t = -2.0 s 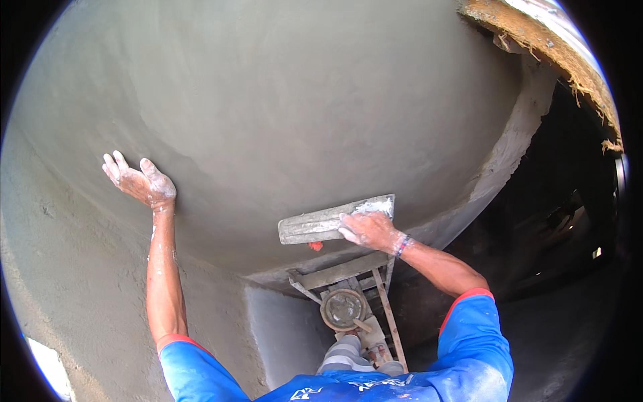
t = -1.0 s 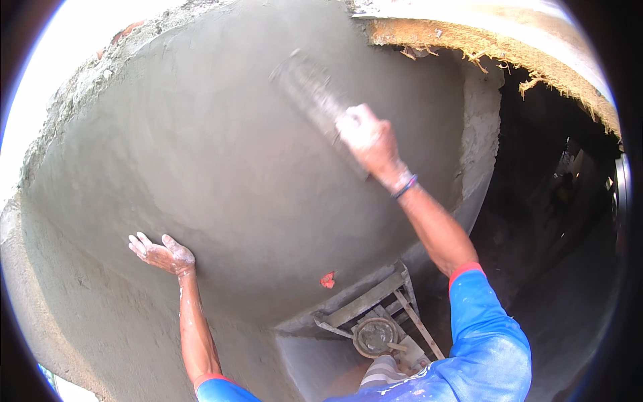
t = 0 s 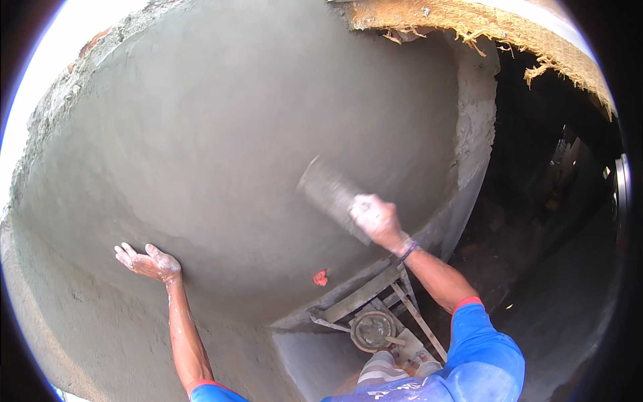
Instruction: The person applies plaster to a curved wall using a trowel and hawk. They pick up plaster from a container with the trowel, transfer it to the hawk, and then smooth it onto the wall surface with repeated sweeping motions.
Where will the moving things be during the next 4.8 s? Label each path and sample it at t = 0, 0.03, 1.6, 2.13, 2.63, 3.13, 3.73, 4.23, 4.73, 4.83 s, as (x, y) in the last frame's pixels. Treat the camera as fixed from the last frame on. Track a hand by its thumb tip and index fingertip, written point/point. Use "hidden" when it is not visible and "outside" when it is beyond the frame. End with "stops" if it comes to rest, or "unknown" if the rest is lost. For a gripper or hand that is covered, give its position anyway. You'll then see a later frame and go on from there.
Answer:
rectangular plastering trowel: (338, 199) (360, 181) (275, 219) (188, 168) (175, 166) (178, 156) (242, 219) (322, 233) (368, 87) (368, 108)
left hand: (150, 246)/(122, 244) (149, 246)/(121, 244) (155, 239)/(127, 240) (158, 236)/(129, 238) (153, 242)/(129, 237) (152, 239)/(130, 232) (157, 231)/(126, 231) (157, 239)/(126, 236) (287, 321)/(279, 325) (304, 319)/(302, 323)
right hand: (359, 209)/(362, 199) (372, 191)/(375, 183) (278, 221)/(275, 206) (200, 174)/(199, 159) (185, 161)/(179, 146) (185, 155)/(185, 128) (256, 216)/(250, 201) (330, 237)/(322, 229) (354, 67)/(355, 62) (356, 73)/(356, 69)

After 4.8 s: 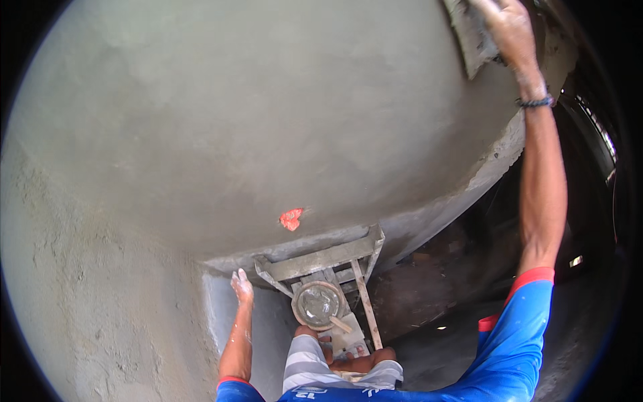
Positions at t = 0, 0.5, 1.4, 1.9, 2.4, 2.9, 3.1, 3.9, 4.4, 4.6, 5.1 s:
rectangular plastering trowel: (468, 22) (416, 137) (427, 175) (371, 216) (428, 176) (360, 138) (420, 183) (434, 87) (423, 47) (337, 167) (399, 118)
left hand: (239, 268)/(234, 271) (250, 263)/(247, 265) (210, 204)/(177, 166) (146, 135)/(104, 109) (144, 138)/(105, 116) (149, 141)/(111, 119) (152, 138)/(112, 115) unknown
right hand: outside (424, 155)/(429, 150) (433, 178)/(428, 177) (386, 216)/(380, 216) (437, 180)/(430, 182) (352, 156)/(363, 150) (434, 185)/(427, 186) (435, 120)/(438, 118) (427, 78)/(436, 82) (340, 182)/(347, 165) (405, 144)/(416, 139)

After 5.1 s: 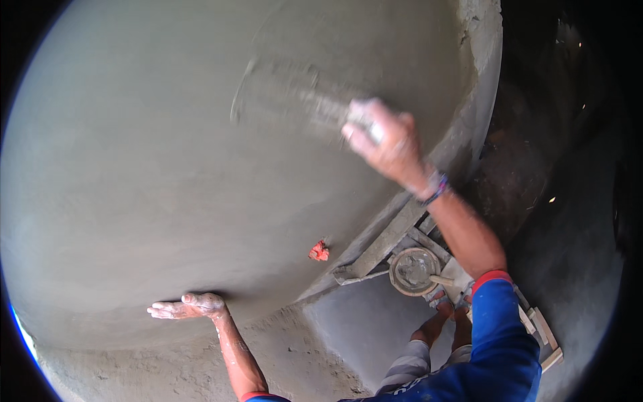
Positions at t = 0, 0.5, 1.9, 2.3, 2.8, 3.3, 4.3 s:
rectangular plastering trowel: (313, 109) (411, 208) (363, 163) (408, 182) (387, 116) (424, 150) (419, 51)
left hand: (186, 300)/(152, 304) (175, 297)/(145, 302) (171, 299)/(140, 306) (178, 299)/(147, 306) unknown
right hand: (346, 129)/(355, 107) (423, 200)/(420, 200) (364, 167)/(365, 166) (426, 171)/(424, 176) (394, 109)/(394, 114) (446, 137)/(441, 139) (433, 38)/(433, 35)

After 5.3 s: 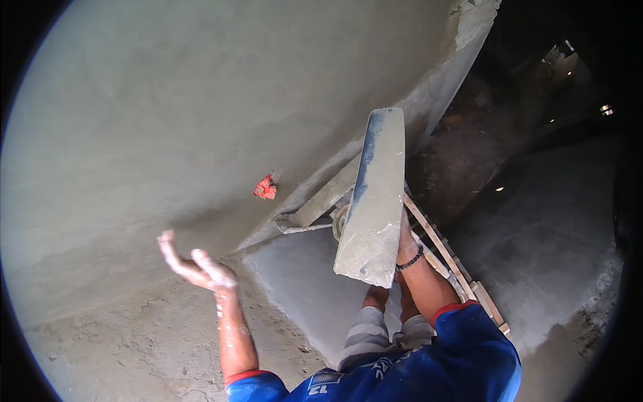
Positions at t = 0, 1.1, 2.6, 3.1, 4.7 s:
rectangular plastering trowel: (374, 196) (333, 110) (282, 160) (249, 106) (295, 129)
left hand: (195, 249)/(164, 237) (206, 270)/(190, 262) (209, 247)/(188, 246) (272, 223)/(262, 232) (275, 225)/(273, 221)
right hand: (388, 198)/(370, 195) (329, 121)/(340, 120) (296, 167)/(294, 152) (260, 102)/(254, 78) (322, 125)/(323, 107)

